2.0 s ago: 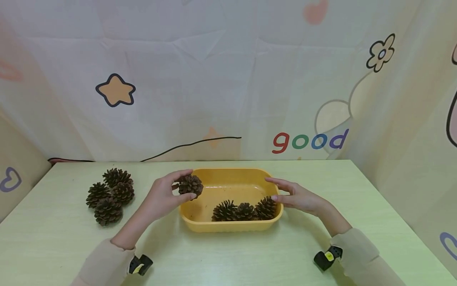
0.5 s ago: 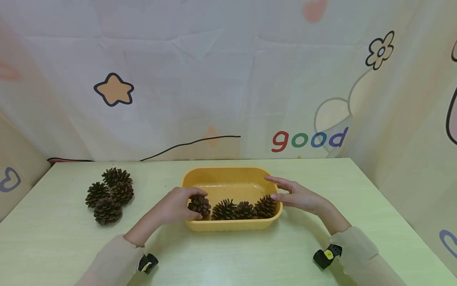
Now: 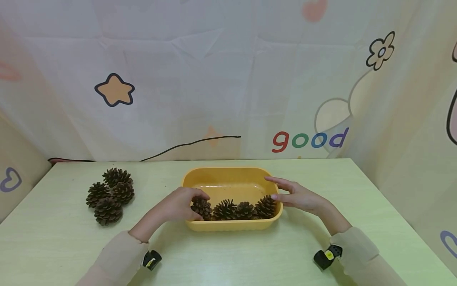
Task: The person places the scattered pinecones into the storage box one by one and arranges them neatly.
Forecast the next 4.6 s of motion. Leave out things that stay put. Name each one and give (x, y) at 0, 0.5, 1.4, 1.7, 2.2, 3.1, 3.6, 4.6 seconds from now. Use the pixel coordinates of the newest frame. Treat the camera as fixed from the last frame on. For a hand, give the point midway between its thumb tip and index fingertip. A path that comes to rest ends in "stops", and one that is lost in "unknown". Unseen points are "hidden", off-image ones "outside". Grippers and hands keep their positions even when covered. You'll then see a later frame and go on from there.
left hand: (211, 206) (210, 206) (211, 206) (208, 202) (194, 196) (148, 190) (126, 191) (122, 199)

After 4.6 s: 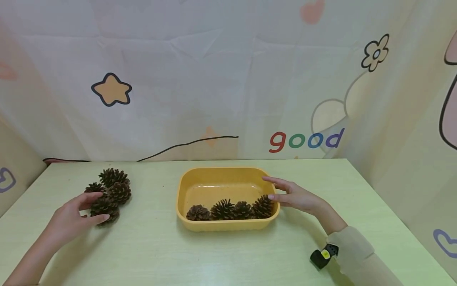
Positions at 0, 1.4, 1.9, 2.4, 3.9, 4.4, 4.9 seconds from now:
brown pinecone: (105, 211) (105, 213) (116, 211) (135, 203) (211, 181) (234, 178) (250, 180)
left hand: (119, 200) (120, 203) (129, 201) (147, 194) (218, 175) (240, 173) (255, 176)

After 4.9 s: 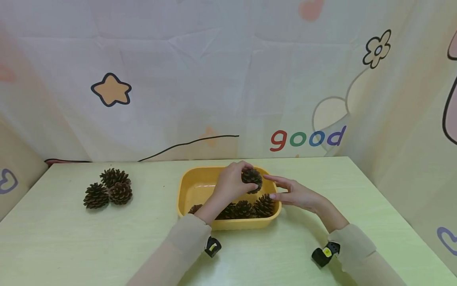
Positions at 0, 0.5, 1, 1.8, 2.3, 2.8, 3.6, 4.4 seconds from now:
brown pinecone: (251, 180) (253, 182) (255, 188) (260, 192) stops
left hand: (256, 175) (255, 180) (257, 184) (259, 184) (247, 178) (215, 170) (158, 173) (136, 181)

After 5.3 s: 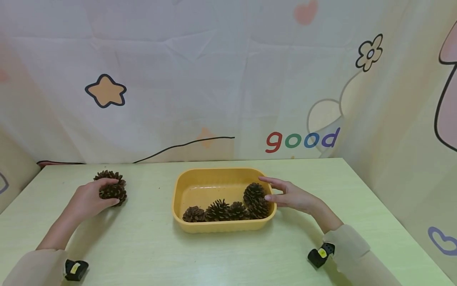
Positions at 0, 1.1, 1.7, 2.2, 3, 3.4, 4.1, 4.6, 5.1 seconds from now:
brown pinecone: (114, 194) (130, 191) (154, 185) (176, 181) (215, 178) (227, 182) (234, 191) stops
left hand: (129, 188) (142, 184) (164, 178) (185, 175) (222, 173) (232, 175) (240, 185) stops

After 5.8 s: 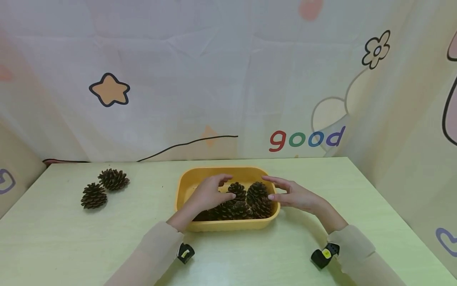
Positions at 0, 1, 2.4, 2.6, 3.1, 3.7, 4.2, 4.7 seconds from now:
left hand: (237, 182) (188, 178) (118, 184) (112, 185) (106, 185) stops

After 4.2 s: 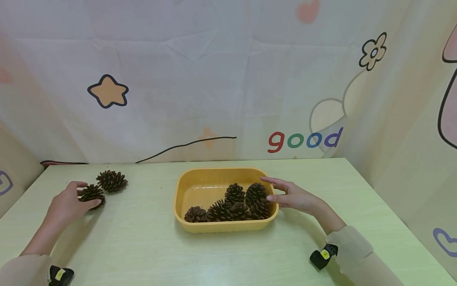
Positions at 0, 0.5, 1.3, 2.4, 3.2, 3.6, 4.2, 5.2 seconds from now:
brown pinecone: (92, 196) (92, 198) (96, 198) (135, 190) (163, 184) (178, 183) (196, 183) (211, 191)
left hand: (105, 188) (104, 189) (109, 189) (146, 183) (171, 178) (186, 177) (203, 178) (218, 185)

